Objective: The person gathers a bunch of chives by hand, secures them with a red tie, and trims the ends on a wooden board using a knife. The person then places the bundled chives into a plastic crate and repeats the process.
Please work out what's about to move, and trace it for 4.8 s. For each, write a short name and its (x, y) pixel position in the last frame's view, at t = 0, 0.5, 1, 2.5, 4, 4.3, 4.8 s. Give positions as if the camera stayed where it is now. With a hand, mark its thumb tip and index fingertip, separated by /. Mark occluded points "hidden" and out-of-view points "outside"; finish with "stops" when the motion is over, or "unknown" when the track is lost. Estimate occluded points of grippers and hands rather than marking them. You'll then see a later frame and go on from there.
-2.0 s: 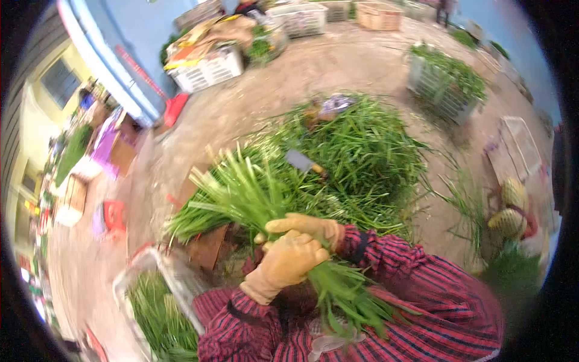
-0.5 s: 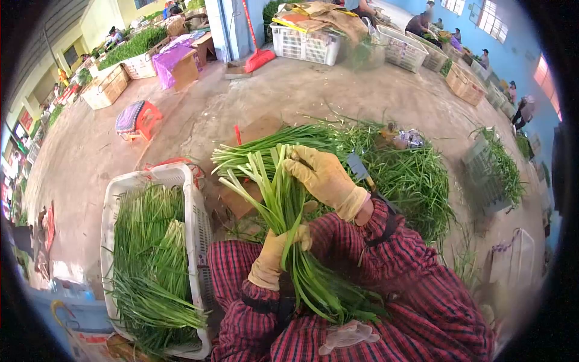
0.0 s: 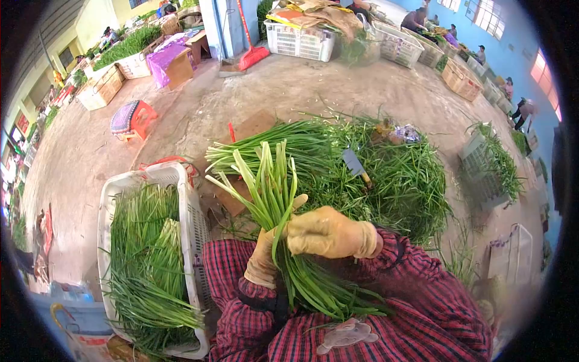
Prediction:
handful of green chives: (284, 233) (290, 233) (291, 231) (293, 232) stops
left hand: (289, 212)/(295, 214) (289, 219)/(298, 219) (291, 215)/(298, 212) (297, 223)/(303, 211) (312, 225)/(312, 210) (306, 222)/(305, 214) (306, 225)/(307, 212)
right hand: (291, 247)/(295, 246) (292, 183)/(295, 177) (296, 179)/(300, 184) (374, 110)/(366, 116) (371, 152)/(371, 144) (311, 204)/(309, 200) (333, 189)/(323, 180)

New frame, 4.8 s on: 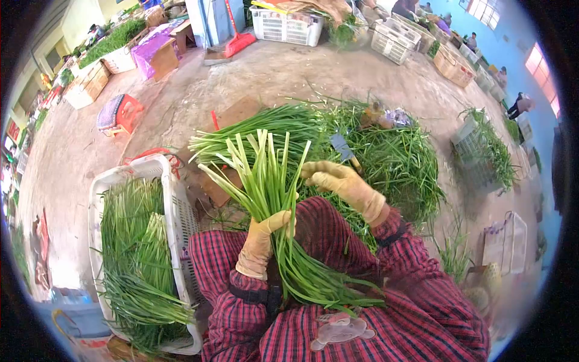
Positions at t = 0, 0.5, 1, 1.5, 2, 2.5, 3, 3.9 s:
handful of green chives: (280, 224) (287, 229) (275, 240) (265, 235) (261, 250) (257, 257) (268, 261) (200, 170)
left hand: (289, 215)/(290, 201) (288, 227)/(286, 212) (268, 186)/(251, 160) (248, 198)/(259, 172) (228, 203)/(242, 174) (196, 203)/(206, 173) (241, 222)/(243, 178) (85, 152)/(91, 139)
right hand: (316, 176)/(306, 167) (269, 201)/(260, 193) (258, 226)/(253, 196) (248, 142)/(239, 143) (295, 175)/(281, 175) (356, 246)/(351, 240) (238, 201)/(241, 190) (382, 180)/(381, 171)

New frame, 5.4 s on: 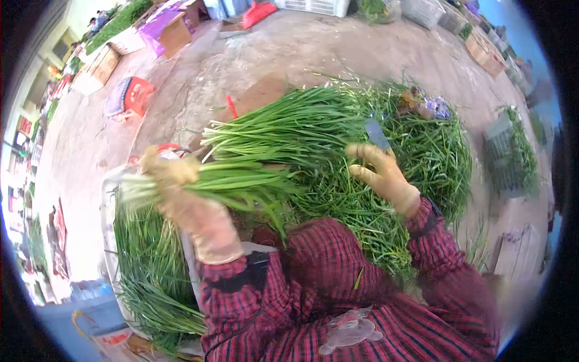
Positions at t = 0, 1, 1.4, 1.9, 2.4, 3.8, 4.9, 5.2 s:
large bundle of green chives: (282, 129) (265, 129) (264, 125) (267, 127) (271, 128) (270, 128) (281, 128) (280, 128)
red tie: (233, 109) (233, 109) (256, 169) (256, 171) (250, 166) (251, 133) (247, 129) (246, 132)
left hand: (156, 159)/(163, 151) (240, 173)/(235, 158) (253, 170)/(252, 163) (253, 172)/(258, 162) (247, 183)/(256, 168) (252, 135)/(253, 134) (249, 138)/(254, 139) (245, 139)/(248, 138)
right hand: (351, 177)/(350, 152) (265, 134)/(260, 109) (251, 148)/(245, 111) (256, 152)/(250, 115) (260, 153)/(250, 115) (250, 109)/(252, 100) (245, 126)/(245, 124) (245, 134)/(245, 129)

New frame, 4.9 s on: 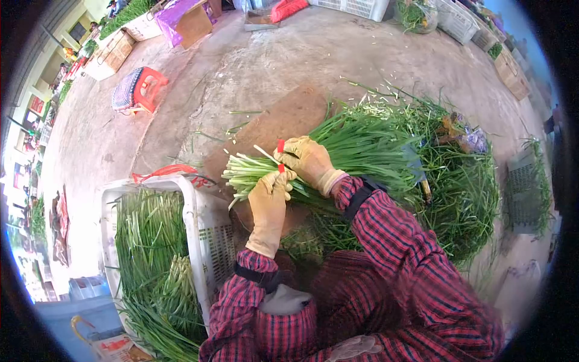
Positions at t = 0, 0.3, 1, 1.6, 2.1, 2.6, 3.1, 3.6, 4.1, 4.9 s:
large bundle of green chives: (324, 161) (323, 162) (324, 162) (303, 175) (293, 161) (304, 154) (312, 160) (310, 159) (308, 160) (313, 160)
red tie: (280, 159) (280, 164) (283, 163) (264, 186) (259, 190) (266, 181) (266, 185) (271, 200) (269, 199) (272, 193)
left hand: (284, 174)/(290, 175) (280, 176)/(283, 173) (282, 174)/(286, 170) (278, 205)/(271, 186) (266, 204)/(250, 182) (275, 210)/(242, 166) (269, 202)/(259, 181) (280, 208)/(265, 170) (278, 202)/(269, 178) (257, 207)/(235, 181)
right hand: (279, 157)/(279, 152) (279, 168)/(279, 159) (282, 167)/(280, 160) (265, 193)/(266, 184) (265, 196)/(265, 189) (275, 191)/(274, 184) (267, 202)/(269, 197) (263, 193)/(263, 190) (269, 192)/(261, 186) (265, 188)/(265, 182)

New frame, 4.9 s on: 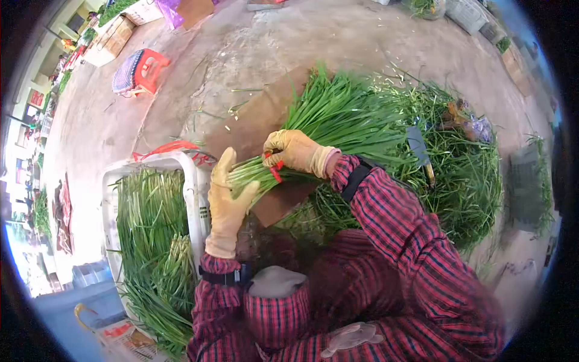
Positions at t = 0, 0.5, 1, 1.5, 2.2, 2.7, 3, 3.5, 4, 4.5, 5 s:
red tie: (274, 168) (274, 167) (274, 167) (274, 167) (274, 167) (274, 166) (275, 167) (274, 167) (270, 152) (272, 164) (268, 164)
left hand: (258, 182)/(236, 155) (270, 214)/(259, 205) (252, 240)/(250, 224) (255, 226)/(254, 212) (275, 220)/(280, 220) (247, 230)/(249, 214) (249, 226)/(245, 218) (245, 217)/(243, 204) (286, 168)/(282, 162) (277, 168)/(273, 166) (262, 165)/(258, 168)

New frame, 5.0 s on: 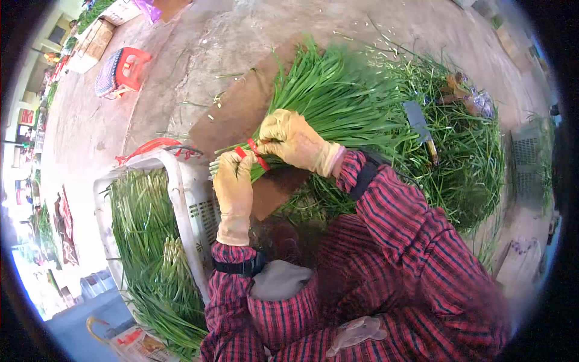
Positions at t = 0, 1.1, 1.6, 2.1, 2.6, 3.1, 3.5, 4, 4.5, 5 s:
large bundle of green chives: (300, 122) (296, 126) (387, 181) (511, 107) (343, 292) (302, 197) (288, 179) (286, 161) (266, 172) (265, 169)
red tie: (255, 153) (259, 161) (461, 207) (503, 148) (389, 258) (312, 151) (299, 149) (314, 142) hidden hidden
cleaver knife with wooden handle: (420, 128) (420, 128) (420, 128) (420, 128) (420, 128) (420, 128) (417, 128) (441, 129) (330, 113) (326, 115)
left hand: (249, 155)/(245, 159) (229, 164)/(206, 139) outside/(381, 347) (249, 308)/(257, 269) (366, 283)/(354, 188) (319, 193)/(290, 143) (302, 174)/(290, 135) (326, 148)/(298, 94) (314, 140)/(291, 115) (317, 141)/(291, 116)
right hand: (261, 150)/(266, 143) (272, 153)/(276, 150) (496, 172)/(502, 162) (539, 167)/(540, 154) (398, 274)/(392, 266) (374, 189)/(371, 174) (435, 151)/(434, 148) (439, 145)/(443, 141) (384, 139)/(382, 130) (369, 134)/(371, 130)

